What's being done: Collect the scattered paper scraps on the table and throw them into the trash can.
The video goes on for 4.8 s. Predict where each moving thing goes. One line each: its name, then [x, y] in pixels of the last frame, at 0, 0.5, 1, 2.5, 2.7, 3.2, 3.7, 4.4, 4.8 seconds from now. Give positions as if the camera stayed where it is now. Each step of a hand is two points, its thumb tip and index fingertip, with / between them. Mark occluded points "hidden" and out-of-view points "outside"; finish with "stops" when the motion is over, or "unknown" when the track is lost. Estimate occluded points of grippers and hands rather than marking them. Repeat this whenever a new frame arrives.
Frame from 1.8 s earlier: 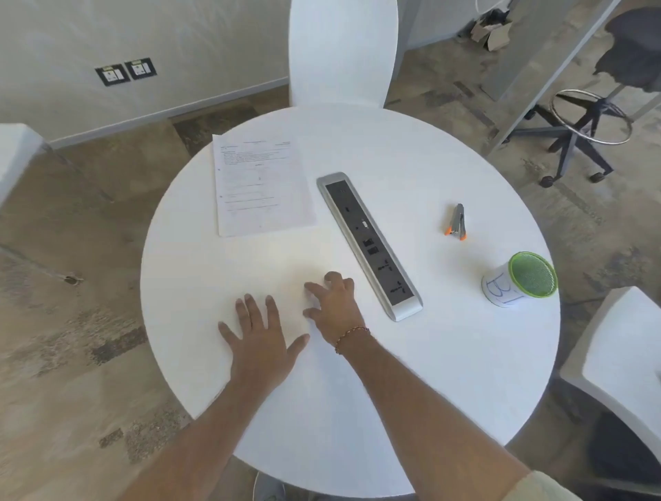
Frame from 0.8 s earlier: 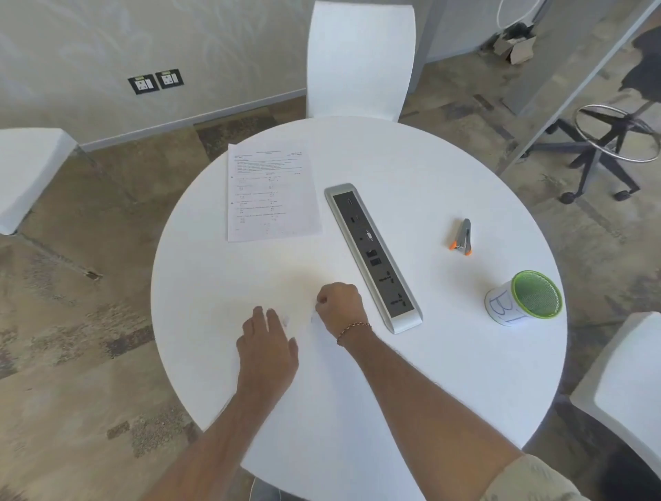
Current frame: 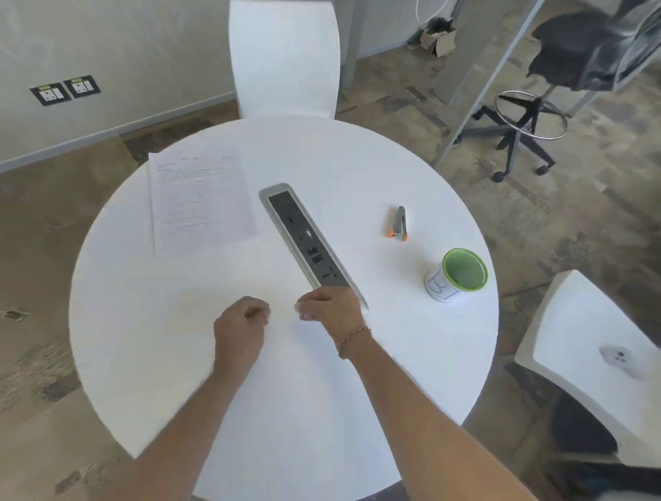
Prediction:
small white paper scrap: [297, 307] [360, 271] [476, 261] hidden hidden hidden hidden hidden hidden
left hand: [259, 320]/[270, 317] [310, 288]/[316, 287] [450, 262]/[461, 262] [225, 309]/[239, 299] [201, 335]/[222, 316] [190, 351]/[220, 328] [191, 347]/[220, 325] [194, 349]/[220, 328] [188, 350]/[213, 328]
right hand: [300, 312]/[301, 310] [361, 278]/[363, 276] [484, 265]/[475, 263] [317, 319]/[303, 310] [293, 334]/[287, 306] [273, 352]/[260, 315] [281, 333]/[274, 316] [272, 342]/[258, 338] [273, 338]/[262, 335]

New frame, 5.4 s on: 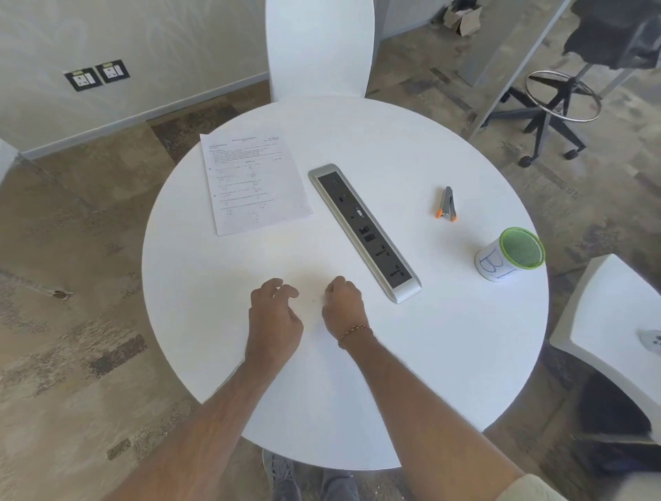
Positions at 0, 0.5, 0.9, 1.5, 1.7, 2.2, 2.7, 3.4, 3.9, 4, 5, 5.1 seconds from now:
left hand: [273, 316]/[293, 297] [330, 292]/[345, 279] [412, 264]/[421, 260] [416, 261]/[426, 255] [407, 261]/[416, 257] [337, 276]/[345, 265] [270, 300]/[282, 279] [272, 303]/[283, 282] [271, 304]/[282, 287] [271, 303]/[283, 287] [272, 303]/[286, 286] [275, 302]/[288, 285]
right hand: [341, 304]/[332, 296] [441, 272]/[428, 262] [513, 258]/[504, 250] [535, 253]/[523, 255] [536, 245]/[523, 247] [405, 268]/[397, 270] [350, 323]/[344, 303] [316, 318]/[330, 296] [323, 313]/[324, 306] [322, 310]/[321, 307] [333, 319]/[321, 310] [337, 310]/[326, 299]

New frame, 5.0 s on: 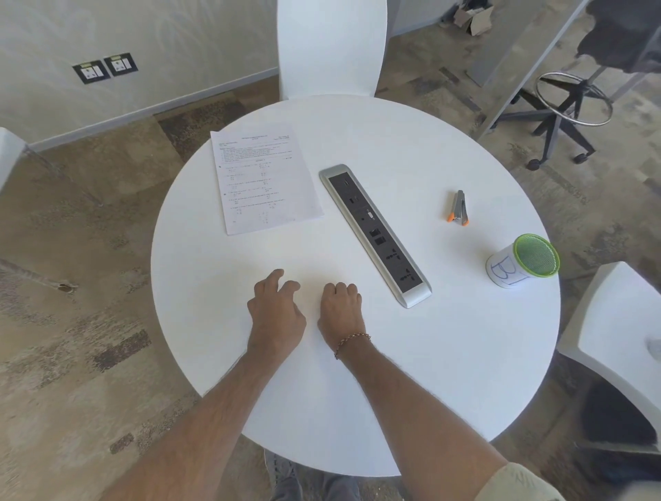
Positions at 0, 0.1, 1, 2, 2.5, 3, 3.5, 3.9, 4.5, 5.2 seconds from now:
left hand: [282, 305]/[296, 288] [285, 304]/[298, 287] [402, 267]/[407, 261] [369, 273]/[383, 258] [285, 299]/[300, 282] [273, 311]/[288, 291] [268, 311]/[284, 291] [270, 310]/[285, 290] [314, 292]/[329, 276] [418, 269]/[428, 261]
right hand: [343, 323]/[331, 314] [347, 314]/[336, 302] [516, 278]/[509, 262] [488, 262]/[479, 262] [362, 312]/[354, 307] [339, 311]/[329, 313] [347, 320]/[333, 314] [345, 314]/[331, 304] [406, 304]/[391, 287] [543, 266]/[539, 254]

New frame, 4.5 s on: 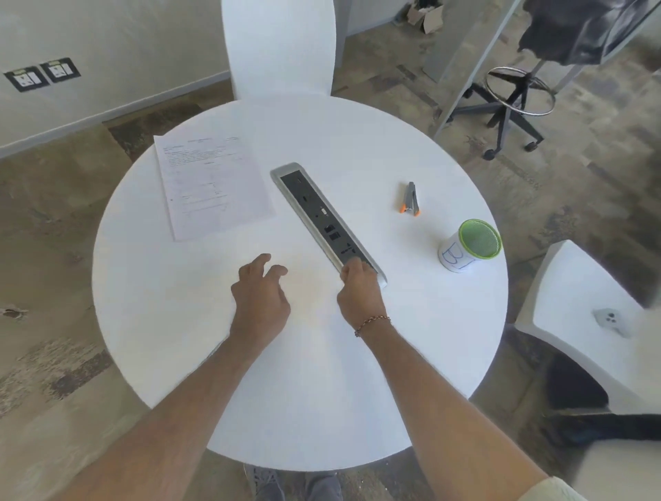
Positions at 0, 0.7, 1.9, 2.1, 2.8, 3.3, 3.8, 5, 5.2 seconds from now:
left hand: [269, 291]/[283, 274] [371, 260]/[380, 252] [338, 258]/[347, 247] [302, 266]/[310, 253] [242, 295]/[250, 279] [231, 303]/[240, 287] [234, 303]/[244, 287] [234, 312]/[246, 296] [233, 312]/[247, 296]
right hand: [361, 295]/[346, 280] [487, 248]/[483, 238] [484, 231]/[480, 237] [437, 240]/[432, 243] [297, 307]/[299, 309] [298, 305]/[290, 309] [301, 303]/[293, 301] [288, 306]/[297, 305] [284, 302]/[298, 298]

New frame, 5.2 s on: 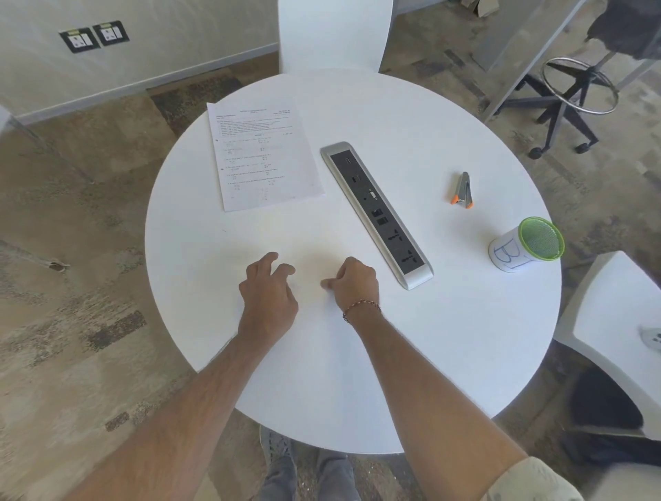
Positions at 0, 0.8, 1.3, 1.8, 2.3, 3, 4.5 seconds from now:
left hand: [276, 288]/[290, 273] [271, 285]/[279, 270] [215, 284]/[224, 268] [194, 273]/[205, 260] [194, 266]/[208, 251] [263, 269]/[270, 255] [410, 251]/[416, 243]
right hand: [326, 284]/[340, 280] [335, 268]/[338, 273] [242, 240]/[238, 246] [231, 230]/[227, 239] [239, 233]/[232, 230] [316, 251]/[304, 251] [556, 242]/[548, 243]

